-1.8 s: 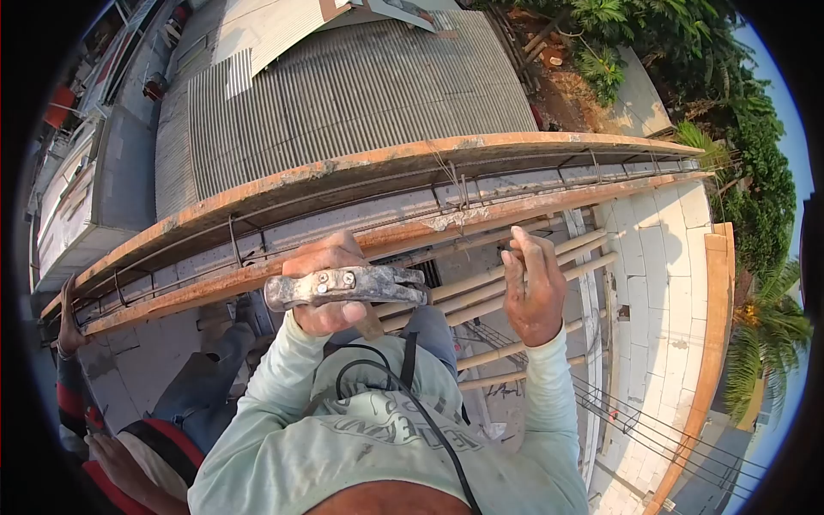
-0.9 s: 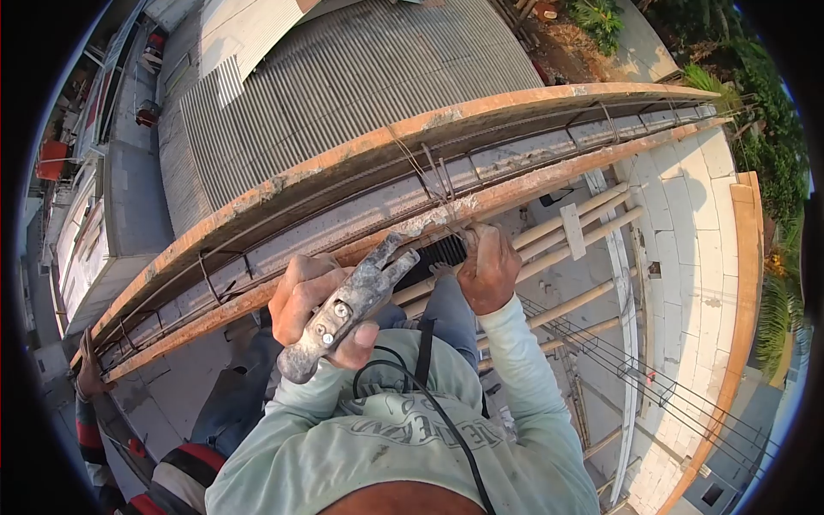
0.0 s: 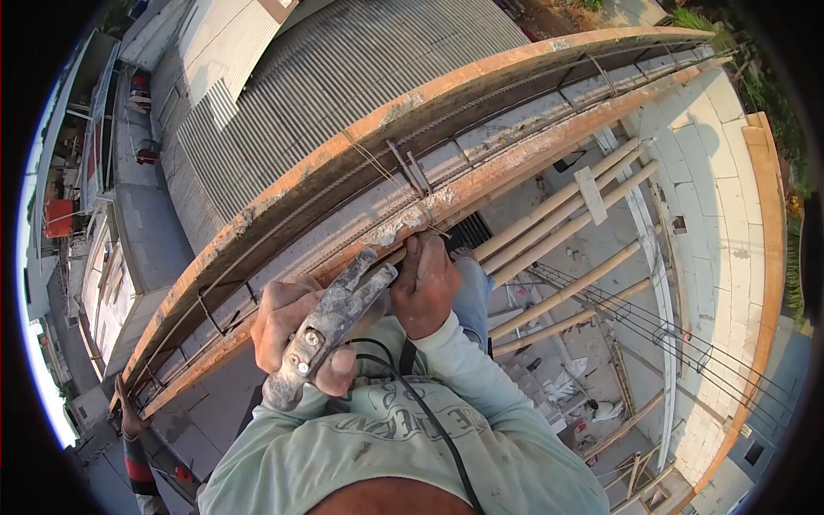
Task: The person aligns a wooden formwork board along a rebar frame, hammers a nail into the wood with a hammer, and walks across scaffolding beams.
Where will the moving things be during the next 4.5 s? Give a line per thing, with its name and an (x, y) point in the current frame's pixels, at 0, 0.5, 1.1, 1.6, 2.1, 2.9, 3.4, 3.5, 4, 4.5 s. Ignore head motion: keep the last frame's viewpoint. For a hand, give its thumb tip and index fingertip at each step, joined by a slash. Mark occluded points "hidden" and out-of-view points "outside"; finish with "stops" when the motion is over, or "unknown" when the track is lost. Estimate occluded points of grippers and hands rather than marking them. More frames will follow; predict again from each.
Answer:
claw hammer with wooden handle: (328, 324) (308, 333) (313, 330) (260, 394) (229, 403) (197, 411) (200, 407) (197, 408) (194, 404) (203, 402)
bunch of steel nails: (435, 234) hidden hidden hidden hidden hidden hidden hidden hidden (266, 389)
left hand: (356, 354)/(314, 293) (329, 339)/(311, 287) (335, 336)/(307, 286) (275, 415)/(260, 356) (230, 421)/(227, 372) (196, 410)/(188, 390) (196, 399)/(190, 393) (194, 400)/(187, 393) (190, 399)/(182, 388) (233, 430)/(229, 416)
right hand: (410, 243)/(412, 239) (435, 257)/(447, 240) (438, 231)/(434, 228) (419, 235)/(403, 249) (430, 239)/(444, 251) (453, 213)/(442, 215) (448, 217)/(437, 220) (468, 209)/(444, 206) (429, 233)/(415, 238) (266, 393)/(247, 375)

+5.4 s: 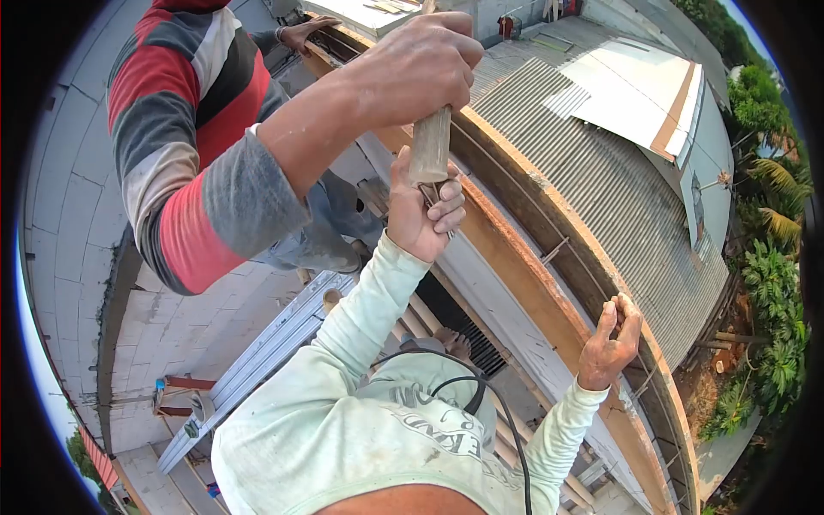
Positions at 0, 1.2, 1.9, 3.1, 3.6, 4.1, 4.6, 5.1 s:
bunch of steel nails: (435, 203) (469, 258) (465, 231) (477, 217) (492, 219) hidden hidden hidden
left hand: (420, 157)/(448, 172) (460, 214)/(494, 218) (442, 223)/(463, 225) (463, 203)/(478, 208) (485, 204)/(498, 210) (498, 151)/(503, 139) (502, 155)/(506, 146) (506, 157)/(506, 150)
right hand: (612, 303)/(620, 294) (479, 273)/(483, 268) (465, 247)/(463, 251) (483, 230)/(494, 227) (502, 253)/(518, 249) (600, 289)/(632, 291) stops

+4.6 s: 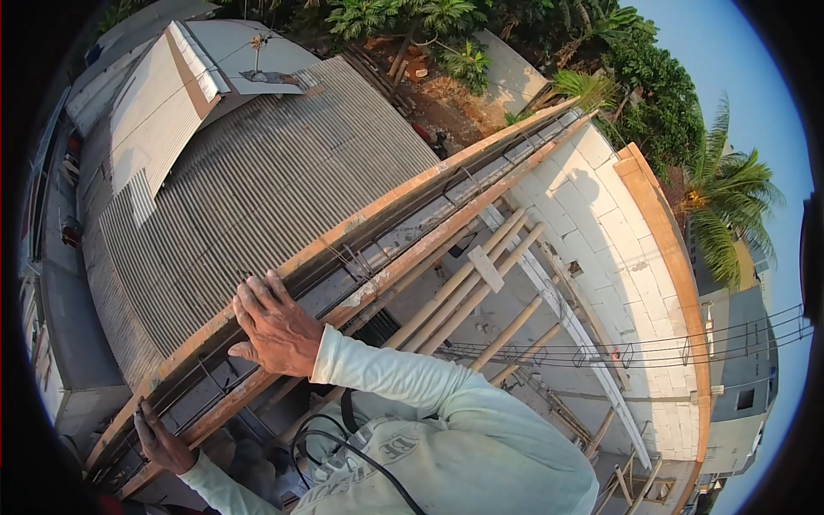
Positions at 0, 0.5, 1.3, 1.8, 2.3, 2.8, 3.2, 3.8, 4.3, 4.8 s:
left hand: (144, 409)/(137, 397) (144, 407)/(139, 397) (147, 402)/(141, 402) (150, 401)/(142, 399) (152, 398)/(144, 396) stops
right hand: (234, 350)/(239, 294) (236, 344)/(238, 294) (236, 343)/(232, 302) (239, 344)/(229, 302) (240, 340)/(230, 300) (224, 341)/(218, 303) (237, 336)/(225, 302) (238, 334)/(225, 302) (239, 332)/(225, 300) (241, 338)/(230, 305)

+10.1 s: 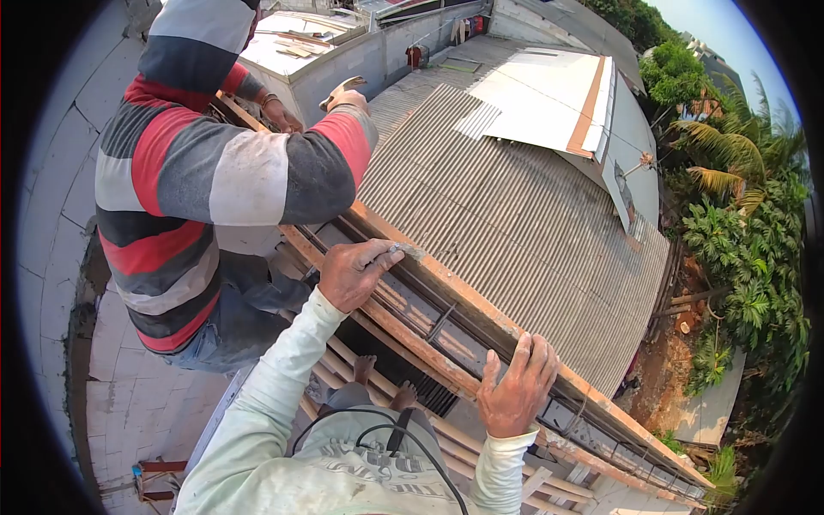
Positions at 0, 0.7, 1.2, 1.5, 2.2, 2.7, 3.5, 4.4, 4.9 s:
right hand: (493, 355)/(528, 335) (493, 355)/(526, 335) (495, 354)/(526, 334) (493, 349)/(525, 330) (391, 304)/(407, 272) (413, 319)/(425, 292) (411, 321)/(424, 299) stops

